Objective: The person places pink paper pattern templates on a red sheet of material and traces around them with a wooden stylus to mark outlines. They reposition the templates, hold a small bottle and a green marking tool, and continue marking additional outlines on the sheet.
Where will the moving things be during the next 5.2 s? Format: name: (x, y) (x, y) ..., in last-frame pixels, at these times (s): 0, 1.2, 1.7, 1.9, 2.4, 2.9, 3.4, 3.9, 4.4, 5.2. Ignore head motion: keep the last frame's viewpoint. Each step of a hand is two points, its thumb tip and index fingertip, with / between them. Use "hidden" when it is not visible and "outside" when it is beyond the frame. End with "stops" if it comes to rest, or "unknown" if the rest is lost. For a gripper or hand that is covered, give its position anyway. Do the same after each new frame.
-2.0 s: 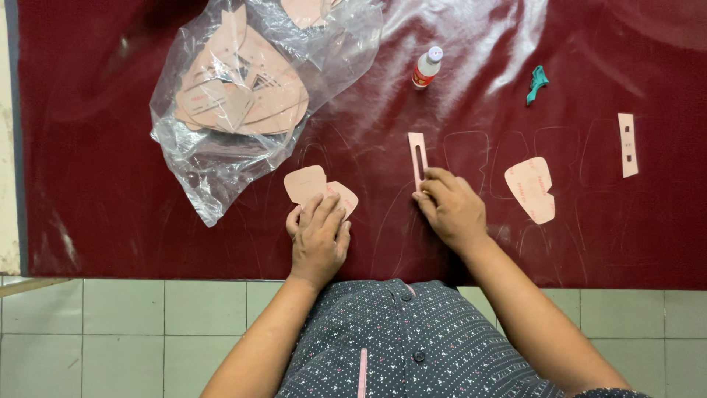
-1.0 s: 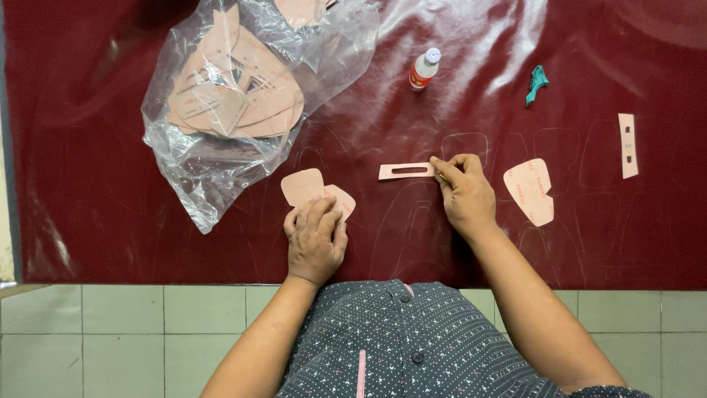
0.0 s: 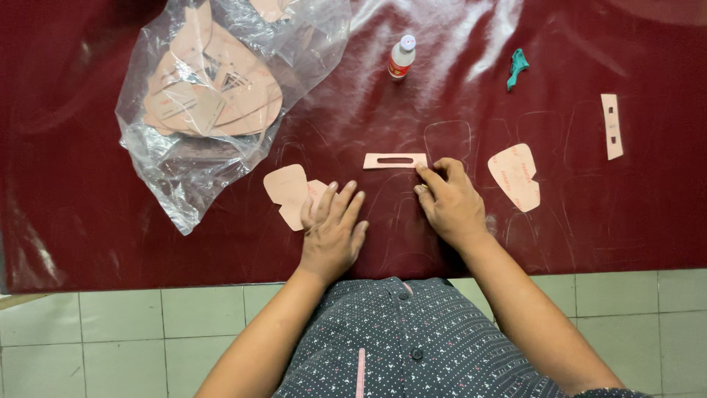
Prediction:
pink strip template with long slot: (395, 160) (472, 106) stops
pink strip template with two square holes: (612, 126) (601, 151) (412, 177) (390, 170) (389, 167) (382, 167) (382, 165) (384, 164) (385, 161) (377, 163)
left hand: (364, 224)/(360, 194) (349, 245)/(343, 219) (341, 241)/(336, 215) (341, 240)/(336, 214) (342, 240)/(337, 213) (390, 235)/(389, 200) (391, 227)/(390, 194) (396, 212)/(388, 174) (399, 213)/(387, 174) (394, 215)/(381, 177)
right hand: (417, 189)/(419, 168) (595, 161)/(606, 160) (425, 173)/(427, 165) (404, 164)/(403, 154) (407, 190)/(402, 164) (399, 199)/(399, 171) (399, 196)/(396, 171) (409, 199)/(416, 167) (407, 198)/(414, 167) (402, 199)/(412, 166)

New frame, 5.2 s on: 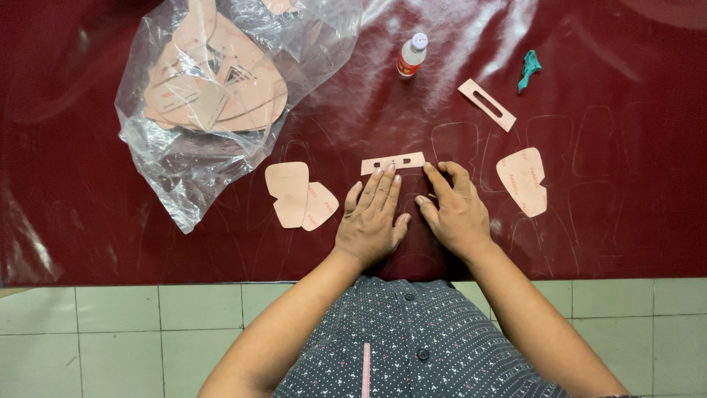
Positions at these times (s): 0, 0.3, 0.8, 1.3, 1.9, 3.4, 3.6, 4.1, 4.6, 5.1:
pink strip template with two square holes: (392, 163) (395, 163) (394, 162) (388, 156) (391, 155) (386, 153) stops
right hand: (417, 200)/(428, 166) (420, 200)/(431, 168) (422, 190)/(428, 165) (416, 157)/(417, 153) (413, 179)/(411, 159) (412, 180)/(417, 152) (413, 180)/(415, 153) (412, 179)/(411, 155) stops

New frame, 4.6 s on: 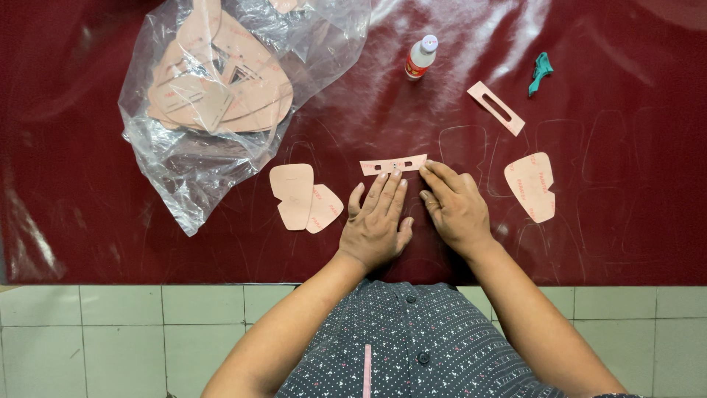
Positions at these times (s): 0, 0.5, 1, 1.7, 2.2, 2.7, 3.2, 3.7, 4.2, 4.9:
pink strip template with long slot: (496, 107) (496, 107) (496, 107) (496, 107) (496, 107) (491, 97) (480, 112) stops
pink strip template with two square holes: (393, 166) (393, 166) (393, 166) (381, 159) (387, 160) (383, 155) (381, 156) (377, 159) (375, 160) hidden
left hand: (409, 221)/(402, 181) (409, 222)/(400, 182) (409, 221)/(395, 178) (395, 221)/(389, 174) (402, 220)/(395, 173) (399, 211)/(388, 168) (395, 209)/(383, 167) (392, 212)/(378, 171) (393, 208)/(380, 163) (382, 214)/(371, 179)
right hand: (421, 195)/(420, 169) (420, 195)/(420, 170) (421, 195)/(421, 169) (410, 185)/(407, 164) (421, 181)/(421, 164) (489, 126)/(497, 110) (417, 167)/(410, 150) (412, 171)/(404, 154) (417, 172)/(412, 150) (330, 170)/(335, 163)

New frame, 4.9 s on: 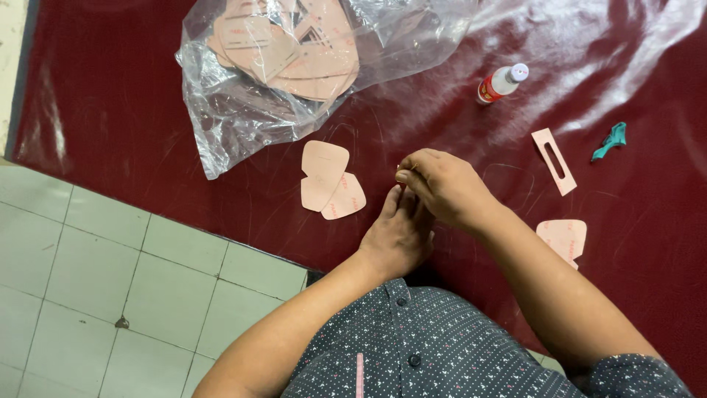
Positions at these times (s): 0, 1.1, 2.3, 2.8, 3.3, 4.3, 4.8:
thin wooden stylus: hidden (469, 193) (431, 201) (489, 193) (476, 206) (462, 198) (457, 197)
left hand: (431, 237)/(433, 198) (426, 239)/(430, 195) (420, 173)/(422, 163) (425, 216)/(435, 185) (425, 240)/(430, 198) (420, 244)/(428, 199) (416, 244)/(424, 199)
right hand: (402, 175)/(407, 170) (463, 198)/(467, 191) (426, 207)/(428, 198) (472, 189)/(474, 188) (461, 203)/(467, 199) (447, 198)/(450, 194) (441, 195)/(446, 192)

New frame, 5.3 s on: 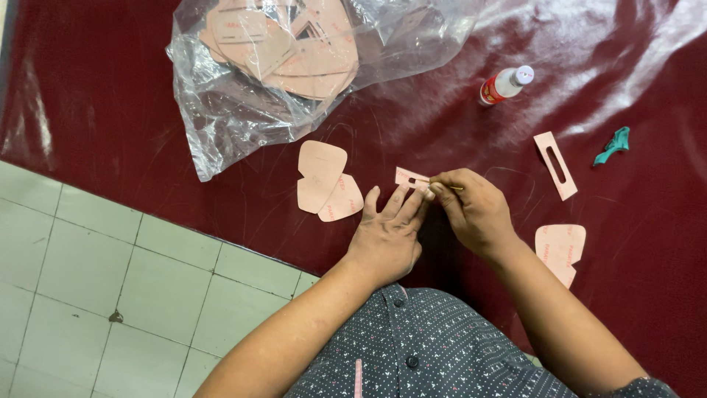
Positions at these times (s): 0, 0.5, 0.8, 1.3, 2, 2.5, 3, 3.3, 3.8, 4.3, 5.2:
pink strip template with two square holes: (426, 184) (422, 183) (418, 181) (433, 186) (440, 160) (441, 163) stops
thin wooden stylus: (447, 186) (442, 184) (425, 192) hidden hidden hidden hidden hidden hidden hidden hidden
left hand: (416, 242)/(424, 196) (416, 238)/(419, 203) (416, 240)/(406, 227) (421, 240)/(431, 195) (445, 219)/(441, 173) (446, 222)/(442, 177) (445, 221)/(441, 177) (442, 222)/(445, 174) stops
right hand: (435, 185)/(437, 181) (426, 183)/(429, 179) (418, 195)/(421, 188) (455, 200)/(465, 182) (463, 172)/(470, 161) (470, 175)/(473, 163) (471, 173)/(474, 164) (495, 169)/(495, 159) (474, 180)/(480, 166) (472, 179)/(477, 166) (527, 159)/(522, 152)

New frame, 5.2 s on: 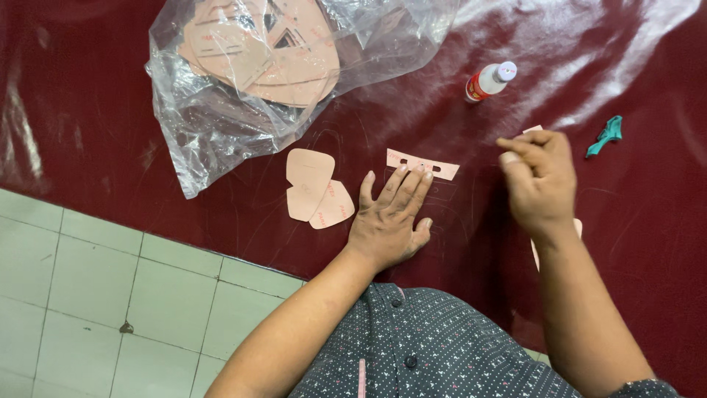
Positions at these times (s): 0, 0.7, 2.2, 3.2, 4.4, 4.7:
pink strip template with two square holes: (422, 165) (392, 159) (423, 165) (417, 162) (422, 166) (422, 166)
thin wooden stylus: hidden (407, 153) (475, 186) (418, 181) (467, 177) (455, 174)
left hand: (427, 223)/(427, 174) (424, 224)/(426, 182) (419, 216)/(434, 173) (417, 141)/(417, 134) (418, 221)/(423, 174) (417, 220)/(422, 173)
right hand: (505, 154)/(500, 147) (397, 158)/(398, 151) (469, 191)/(472, 184) (410, 184)/(408, 175) (459, 175)/(461, 171) (445, 173)/(445, 167)

